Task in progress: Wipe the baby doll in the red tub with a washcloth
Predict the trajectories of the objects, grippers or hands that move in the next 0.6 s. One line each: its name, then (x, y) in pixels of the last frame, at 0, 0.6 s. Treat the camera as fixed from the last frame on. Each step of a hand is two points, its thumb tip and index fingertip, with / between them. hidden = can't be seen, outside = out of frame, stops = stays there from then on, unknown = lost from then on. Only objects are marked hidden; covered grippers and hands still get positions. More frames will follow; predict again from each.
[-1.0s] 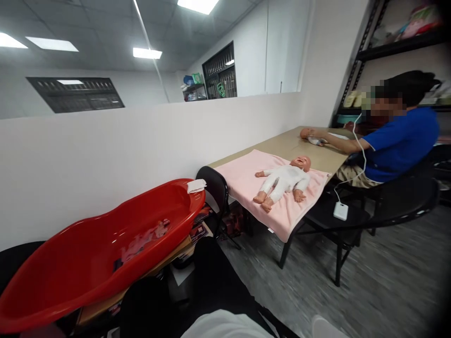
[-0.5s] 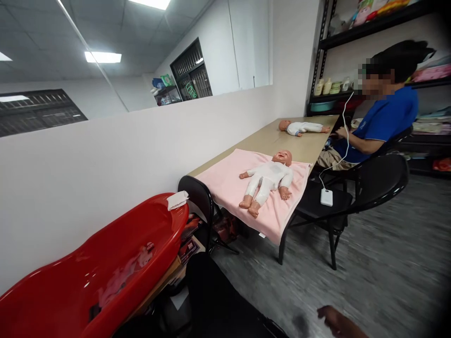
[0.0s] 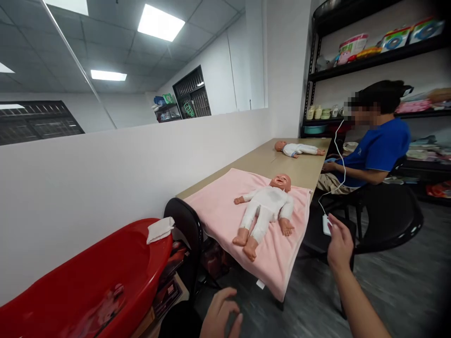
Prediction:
left hand: (235, 310)/(237, 315) (253, 247)/(251, 234)
right hand: (334, 224)/(331, 217) (290, 174)/(280, 177)

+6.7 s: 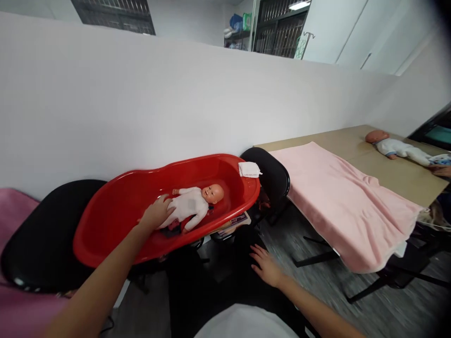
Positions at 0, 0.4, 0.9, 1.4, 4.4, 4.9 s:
white washcloth: (249, 169) (249, 169) (249, 169) (249, 169) (209, 183) (214, 182)
right hand: (253, 263)/(246, 255) (259, 267)/(253, 259) (254, 266)/(247, 259) (253, 266)/(246, 260) (206, 185)/(211, 190) (209, 179)/(220, 187)

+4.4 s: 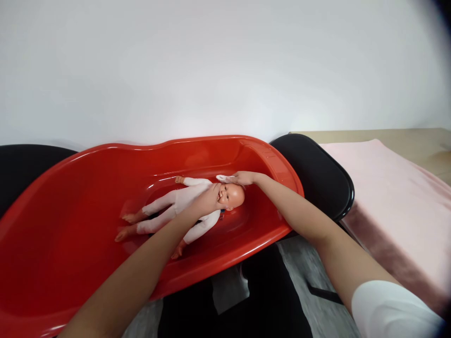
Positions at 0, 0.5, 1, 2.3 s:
white washcloth: (225, 178) (234, 177) (237, 189) (241, 201)
right hand: (220, 179)/(224, 186) (225, 171)/(238, 185) (231, 194)/(228, 183) (231, 201)/(236, 201)

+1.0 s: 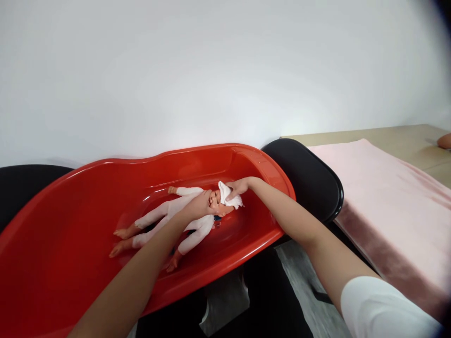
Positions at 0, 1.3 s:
white washcloth: (230, 195) (235, 207)
right hand: (225, 201)/(223, 190) (225, 208)/(232, 207)

